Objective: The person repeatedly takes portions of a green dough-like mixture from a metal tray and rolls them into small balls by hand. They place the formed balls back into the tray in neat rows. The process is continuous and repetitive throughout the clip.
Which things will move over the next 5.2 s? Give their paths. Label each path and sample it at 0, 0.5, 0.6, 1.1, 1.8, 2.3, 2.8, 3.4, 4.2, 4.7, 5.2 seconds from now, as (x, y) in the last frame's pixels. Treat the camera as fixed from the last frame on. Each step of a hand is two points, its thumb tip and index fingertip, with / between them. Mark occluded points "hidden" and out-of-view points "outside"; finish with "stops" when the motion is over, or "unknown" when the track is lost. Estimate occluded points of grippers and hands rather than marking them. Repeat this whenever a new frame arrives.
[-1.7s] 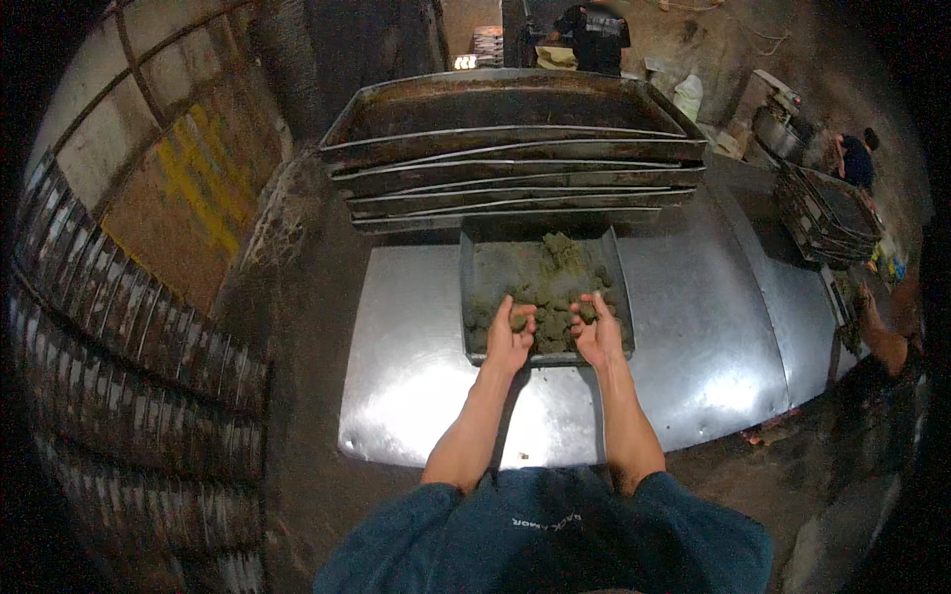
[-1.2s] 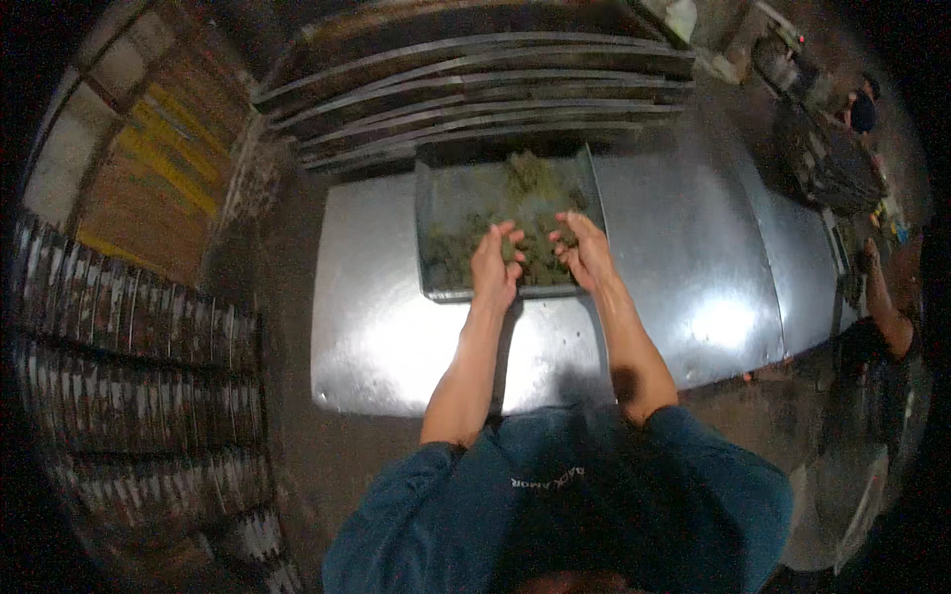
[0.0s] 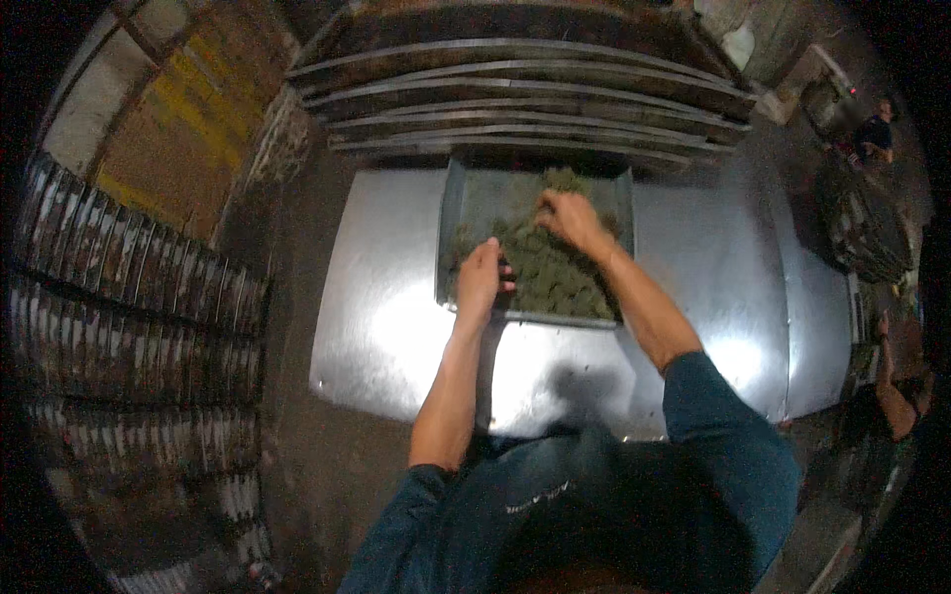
green dough ball: hidden hidden (539, 203) (509, 237) (505, 270) (510, 284) (513, 292) (477, 282) hidden hidden hidden
green dough ball: (545, 212) (558, 194) (563, 196) (573, 239) (571, 270) (589, 278) (591, 285) (537, 268) hidden hidden hidden
green dough ball: hidden hidden hidden hidden hidden hidden hidden hidden (534, 223) (523, 212) (482, 221)
left hand: (489, 239)/(501, 243) (536, 180)/(547, 200) (533, 183)/(542, 197) (504, 205)/(515, 219) (496, 243)/(520, 254) (502, 245)/(516, 263) (498, 257)/(513, 276) (471, 253)/(482, 275) (420, 280)/(430, 275) (514, 175)/(532, 197) (475, 194)/(482, 211)
right hand: (543, 219)/(547, 205) (554, 196)/(550, 192) (577, 181)/(570, 186) (574, 207)/(567, 220) (592, 238)/(581, 249) (593, 238)/(585, 258) (594, 248)/(586, 268) (540, 245)/(535, 251) (526, 222)/(535, 216) (527, 210)/(525, 199) (554, 214)/(555, 207)

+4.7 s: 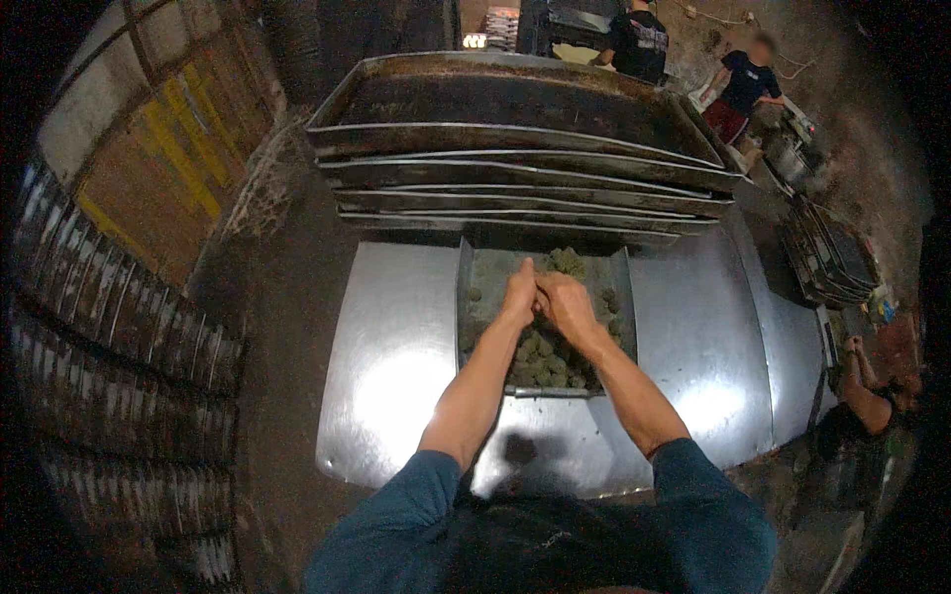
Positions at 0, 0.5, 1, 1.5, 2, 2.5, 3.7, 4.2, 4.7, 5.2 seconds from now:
green dough ball: (536, 294) (499, 303) (489, 330) (526, 321) (501, 337) (519, 346) (546, 348) (558, 341) (552, 337) (526, 348)
green dough ball: hidden (556, 290) (566, 290) (587, 294) (593, 306) (565, 322) (595, 336) (602, 317) (626, 331) (621, 333)
left hand: (525, 258)/(541, 278) (492, 276)/(499, 293) (478, 301)/(496, 316) (518, 294)/(536, 303) (491, 302)/(502, 322) (514, 319)/(529, 331) (548, 318)/(557, 329) (551, 301)/(559, 324) (539, 310)/(551, 324) (518, 320)/(533, 330)
right hand: (543, 292)/(541, 283) (558, 293)/(558, 286) (570, 284)/(569, 281) (587, 276)/(593, 284) (587, 279)/(582, 291) (558, 308)/(560, 308) (596, 303)/(587, 321) (597, 298)/(598, 311) (634, 306)/(625, 319) (632, 312)/(615, 321)

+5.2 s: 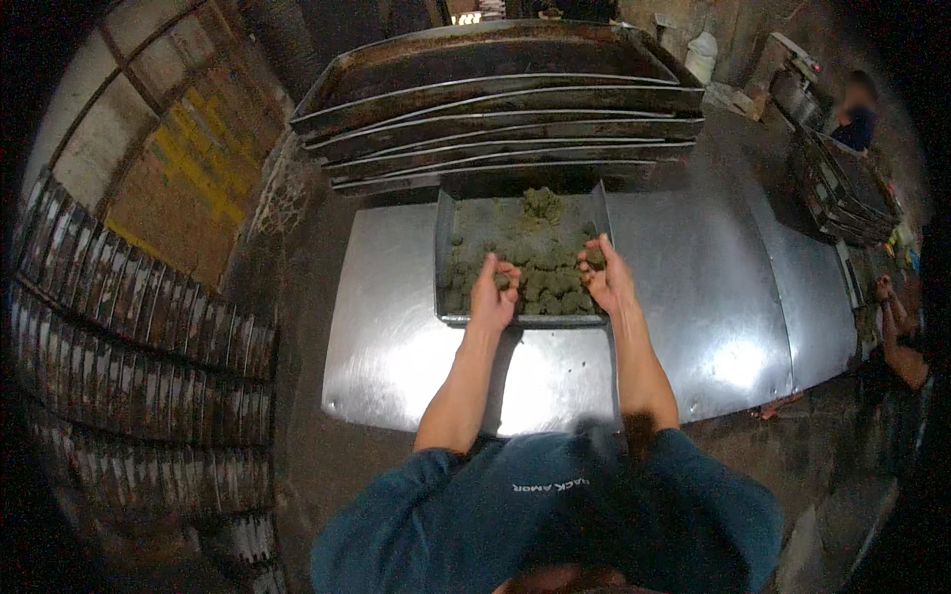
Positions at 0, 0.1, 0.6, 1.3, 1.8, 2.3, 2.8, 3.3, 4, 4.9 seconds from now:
green dough ball: hidden hidden hidden (526, 212) (516, 234) (523, 250) (522, 244) (489, 248) (482, 281) (511, 312)
green dough ball: hidden hidden hidden hidden hidden hidden hidden (563, 231) (599, 288) (597, 308)
left hand: (491, 254)/(507, 263) (482, 255)/(496, 269) (448, 296)/(449, 289) (437, 274)/(453, 280) (510, 211)/(526, 222) (517, 216)/(532, 237) (515, 217)/(526, 237) (482, 227)/(495, 236) (478, 256)/(492, 260) (496, 276)/(508, 297)
right hand: (603, 236)/(588, 247) (586, 238)/(574, 251) (538, 207)/(540, 202) (515, 218)/(521, 209) (521, 231)/(519, 217) (555, 213)/(556, 223) (534, 231)/(537, 231) (562, 215)/(561, 222) (612, 272)/(603, 276) (602, 271)/(595, 292)

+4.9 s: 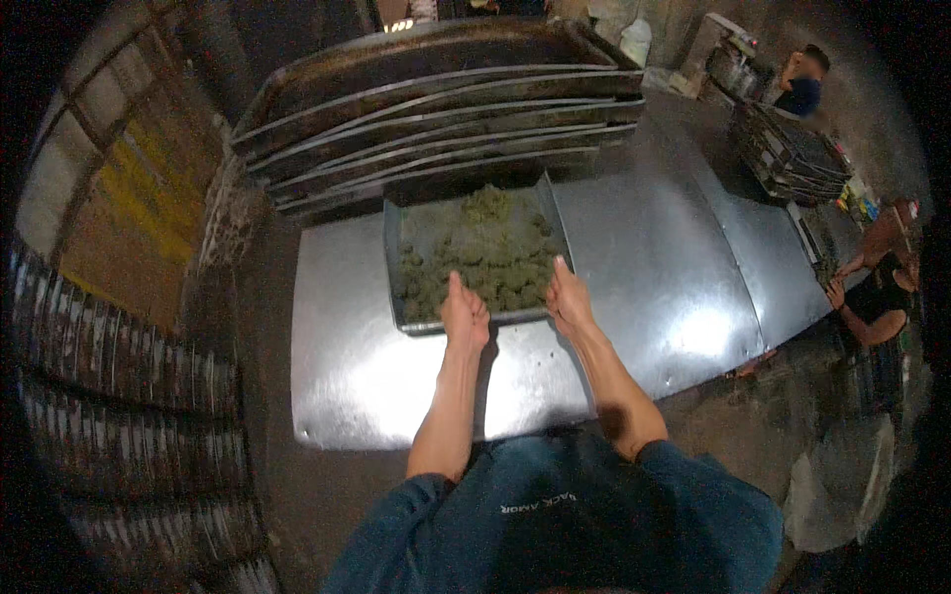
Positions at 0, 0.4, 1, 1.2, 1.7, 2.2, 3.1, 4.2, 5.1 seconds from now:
green dough ball: (473, 312) (446, 289) hidden hidden hidden hidden hidden hidden hidden
green dough ball: (559, 297) (529, 263) hidden hidden hidden hidden hidden hidden hidden
green dough ball: hidden hidden (510, 217) (502, 238) (480, 212) (478, 221) (468, 226) (444, 227) (494, 252)
green dough ball: hidden hidden hidden hidden hidden hidden hidden (519, 227) (545, 247)
left hand: (453, 277)/(467, 297) (446, 273)/(447, 270) (362, 343)/(370, 338) (361, 339)/(371, 334) (400, 270)/(416, 275) (468, 197)/(482, 219) (469, 200)/(475, 215) (463, 207)/(459, 210) (499, 226)/(509, 230)
right hand: (560, 260)/(555, 282) (529, 256)/(534, 250) (506, 222)/(513, 221) (500, 235)/(505, 233) (472, 220)/(480, 207) (480, 227)/(479, 215) (495, 227)/(504, 236) (515, 221)/(511, 224) (547, 234)/(541, 239)

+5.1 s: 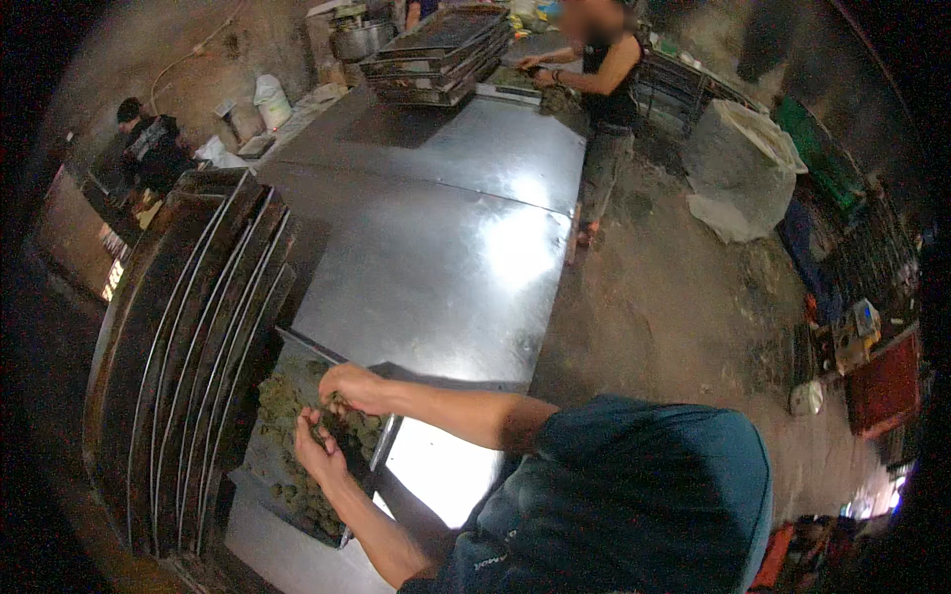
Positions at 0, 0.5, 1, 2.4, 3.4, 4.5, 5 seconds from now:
green dough ball: (316, 435) (336, 493) (356, 538) (136, 576) (380, 518) hidden hidden
green dough ball: (334, 398) (387, 356) (587, 405) (577, 380) (535, 418) hidden hidden
right hand: (323, 389)/(326, 396) (373, 337)/(384, 363) (586, 376)/(577, 395) (585, 345)/(579, 372) (534, 404)/(526, 413) (316, 401)/(301, 394) (306, 420)/(305, 420)

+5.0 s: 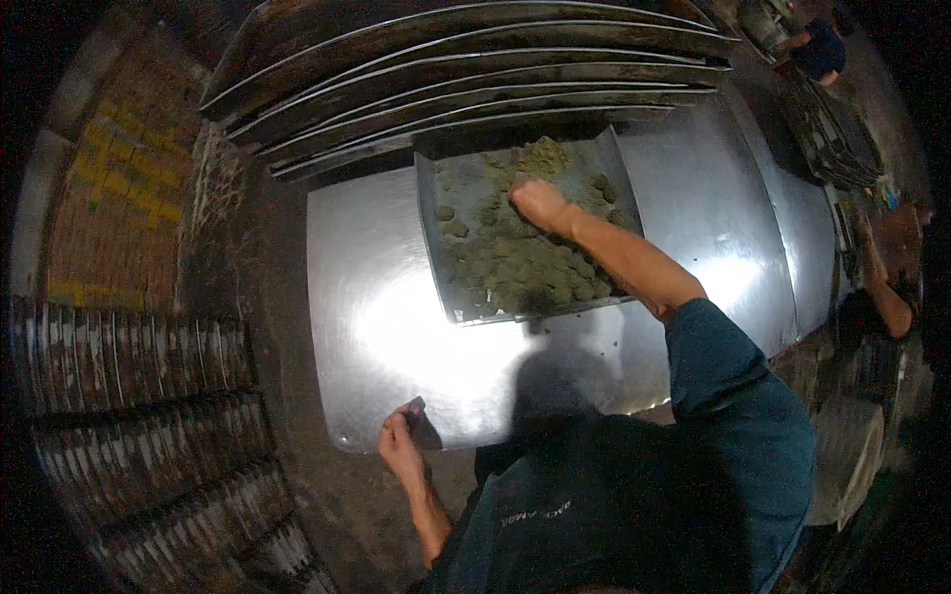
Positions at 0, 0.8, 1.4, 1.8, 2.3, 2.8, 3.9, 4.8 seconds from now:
green dough ball: hidden hidden (503, 186) (489, 216) (469, 255) hidden (602, 362) (455, 364)
green dough ball: (519, 195) (527, 171) (532, 179) (586, 200) (632, 246) (782, 560) (718, 421) (709, 387)
left hand: (398, 416)/(408, 412) (394, 381)/(407, 373) (514, 153)/(528, 165) (484, 173)/(496, 198) (464, 203)/(461, 241) (526, 281)/(529, 309) (614, 330)/(615, 352) (439, 329)/(453, 348)
right hand: (525, 202)/(522, 199) (521, 185)/(519, 172) (522, 186)/(527, 184) (591, 184)/(579, 183) (640, 199)/(630, 244) outside/(750, 571) (735, 418)/(729, 413) (728, 378)/(722, 377)

